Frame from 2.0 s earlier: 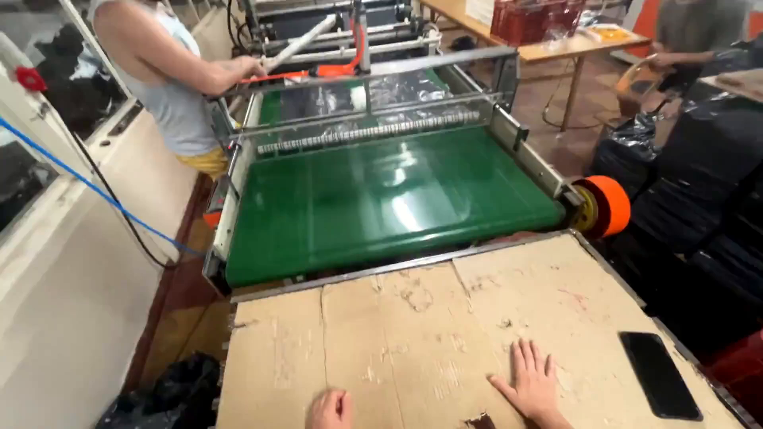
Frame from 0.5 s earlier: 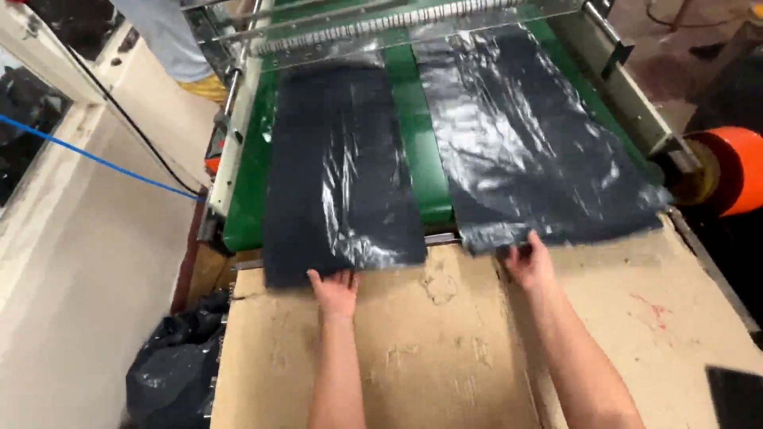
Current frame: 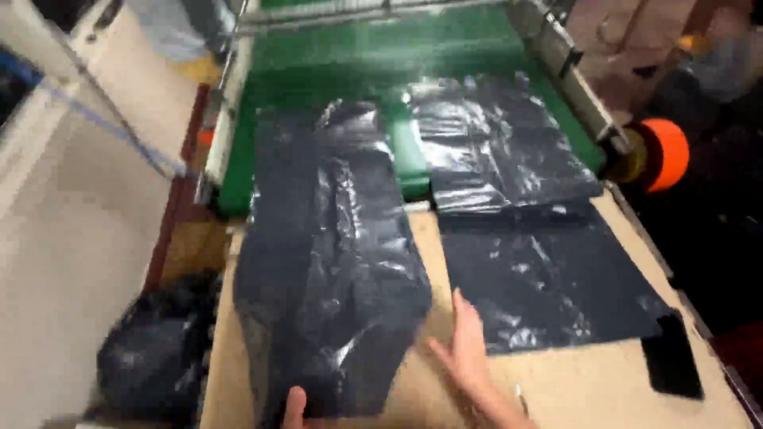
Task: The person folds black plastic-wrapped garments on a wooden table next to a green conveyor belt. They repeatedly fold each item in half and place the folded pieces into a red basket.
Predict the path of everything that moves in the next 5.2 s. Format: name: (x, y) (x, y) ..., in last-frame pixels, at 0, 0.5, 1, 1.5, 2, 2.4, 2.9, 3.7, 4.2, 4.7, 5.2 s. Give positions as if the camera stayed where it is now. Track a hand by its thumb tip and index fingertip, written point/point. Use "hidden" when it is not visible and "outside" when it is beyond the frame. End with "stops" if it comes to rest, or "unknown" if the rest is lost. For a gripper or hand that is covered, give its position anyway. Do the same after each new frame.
black plastic bag bundle: (331, 262) (345, 386) (346, 349) (342, 342) (352, 328) (353, 324) (358, 379) (362, 385) (367, 393) (392, 411) (393, 383)
left hand: (361, 392)/(400, 378) (276, 326)/(253, 298) outside outside (388, 335)/(367, 306) (322, 309)/(330, 307) (250, 349)/(272, 351) (353, 381)/(325, 354) outside outside (336, 386)/(327, 380)
right hand: (429, 338)/(458, 293) (468, 360)/(467, 359) (450, 373)/(450, 363) (449, 372)/(452, 361) (383, 245)/(391, 218) (373, 246)/(379, 229) (445, 375)/(439, 366) (370, 351)/(374, 314) outside/(377, 385) outside (456, 400)/(449, 409)

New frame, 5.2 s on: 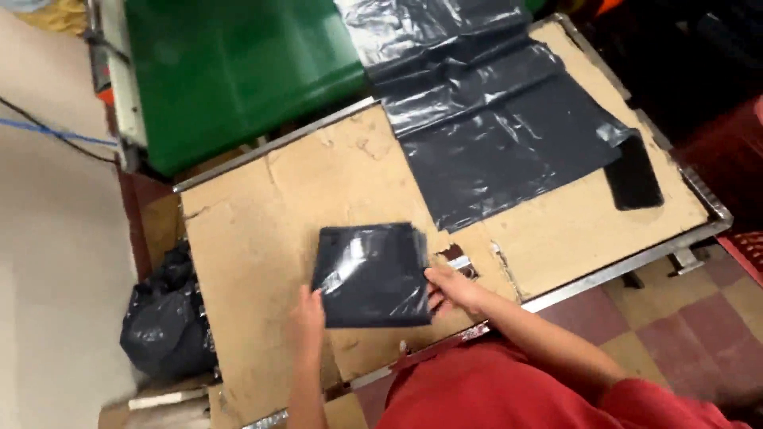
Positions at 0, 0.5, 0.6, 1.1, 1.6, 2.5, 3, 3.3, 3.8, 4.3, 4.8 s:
black plastic bag bundle: (371, 275) (300, 303) stops
black plastic bag bundle: (477, 95) (477, 95) (473, 84) (484, 81) (585, 204) (477, 184) (472, 182) (466, 179) (486, 216) (486, 208) (519, 231)
left hand: (318, 292)/(309, 290) (367, 241)/(347, 208) (415, 216)/(410, 177) (460, 178)/(479, 162) (582, 318)/(584, 310) (392, 132)/(367, 125) (470, 165)/(460, 140) (470, 164)/(465, 157) (391, 176)/(408, 182) (459, 274)/(438, 269) (527, 244)/(513, 249)
right hand: (426, 271)/(423, 281) (465, 217)/(466, 194) (468, 202)/(474, 197) (483, 224)/(493, 227) (748, 334)/(725, 321) (535, 102)/(543, 98) (515, 90)/(531, 80) (505, 66)/(515, 61) (587, 204)/(584, 200) (593, 203)/(587, 198) (524, 295)/(508, 285)

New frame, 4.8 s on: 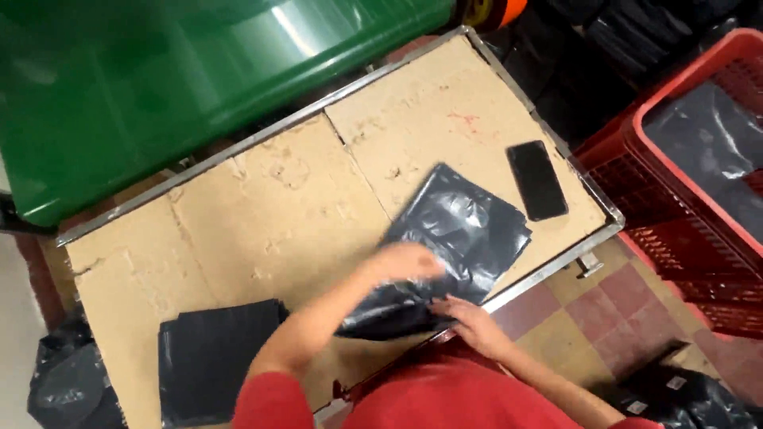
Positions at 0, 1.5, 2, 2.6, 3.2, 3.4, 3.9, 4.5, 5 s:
black plastic bag bundle: (218, 361) (245, 351) (261, 338) (269, 375) (255, 347) (257, 343) (250, 349) (286, 349) (667, 223)
black plastic bag bundle: (441, 250) (267, 364) (293, 365) (186, 413) outside outside (159, 427) (284, 386) outside
left hand: (445, 270)/(435, 272) (156, 366)/(134, 376) (178, 357)/(179, 352) (178, 384)/(172, 383) (154, 419)/outside (159, 416)/outside (214, 378)/(167, 378) (265, 354)/(257, 338) (648, 247)/(642, 231)
right hand: (446, 322)/(431, 313) (330, 301)/(333, 282) (356, 280)/(363, 275) (272, 348)/(272, 334) (278, 362)/(280, 353) (282, 364)/(284, 350) outside/(228, 414) (308, 345)/(294, 309) outside/(758, 266)

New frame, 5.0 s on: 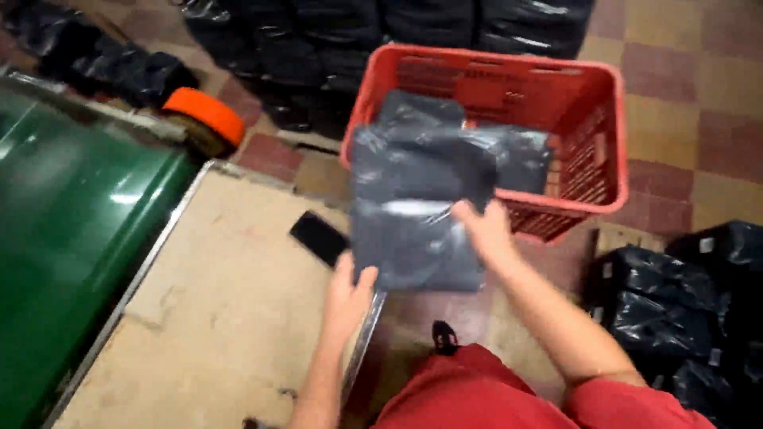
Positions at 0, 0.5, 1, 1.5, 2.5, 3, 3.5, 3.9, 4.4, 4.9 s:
black plastic bag bundle: (420, 212) (511, 152) hidden hidden hidden hidden hidden hidden hidden hidden
black plastic bag bundle: (420, 206) (518, 127) (510, 147) (520, 128) (516, 151) (500, 156) (417, 173) hidden hidden hidden
black plastic bag bundle: hidden hidden hidden hidden hidden hidden outside outside (76, 266) (204, 274)
left hand: (371, 268)/(367, 255) (441, 241)/(446, 240) (463, 218)/(465, 219) (483, 169)/(471, 160) (469, 175)/(461, 172) (511, 180)/(506, 187) (125, 408)/(141, 401) outside outside outside
right hand: (456, 205)/(474, 211) (534, 133)/(536, 133) (527, 156)/(532, 161) (524, 156)/(551, 146) (534, 181)/(542, 184) (514, 185)/(524, 185) (313, 183)/(306, 180) (124, 263)/(130, 279) (152, 296)/(166, 295) outside

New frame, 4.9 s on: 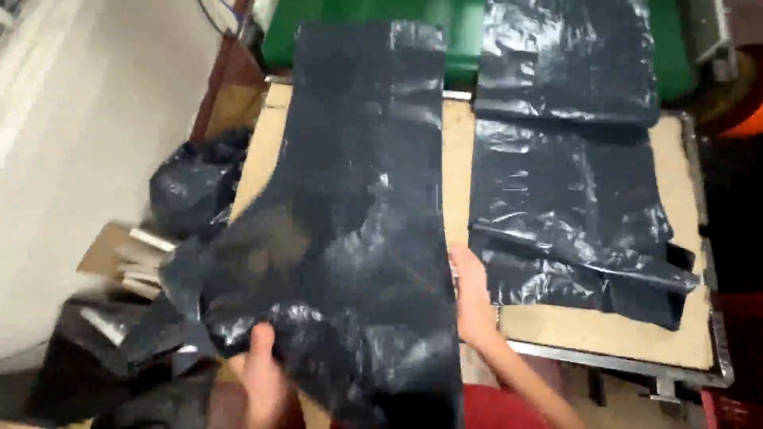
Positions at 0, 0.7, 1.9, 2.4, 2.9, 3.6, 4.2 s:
black plastic bag bundle: (352, 226) (351, 166) (360, 177) (358, 172) (368, 175) (366, 178) (361, 221)
left hand: (276, 327)/(284, 330) (266, 206)/(247, 207) (280, 233)/(277, 245) (279, 232)/(275, 243) (368, 191)/(357, 159) (322, 132)/(357, 148) (295, 182)/(282, 172)
right hand: (436, 291)/(456, 252) (430, 160)/(426, 174) (424, 240)/(430, 244) (427, 231)/(434, 238) (434, 154)/(459, 144) (412, 129)/(419, 125) (448, 243)/(440, 245)

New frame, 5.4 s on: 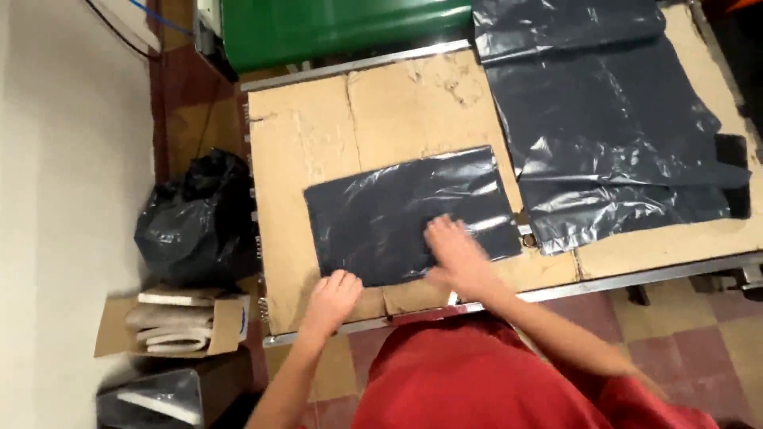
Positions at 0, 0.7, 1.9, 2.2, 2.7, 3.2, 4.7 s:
black plastic bag bundle: (411, 217) (412, 226) (372, 239) stops
black plastic bag bundle: (602, 107) (602, 107) (610, 85) (608, 81) (603, 95) (583, 139) (545, 135)
left hand: (358, 288)/(354, 287) (354, 226)/(351, 223) (636, 195)/(634, 154) (619, 206)/(613, 201) (661, 190)/(641, 191) (499, 206)/(477, 209) (489, 140)/(469, 141)
right hand: (428, 275)/(427, 232) (482, 250)/(469, 248) (719, 125)/(723, 79) (701, 131)/(713, 72) outside (688, 232)/(699, 208) (615, 67)/(622, 69)

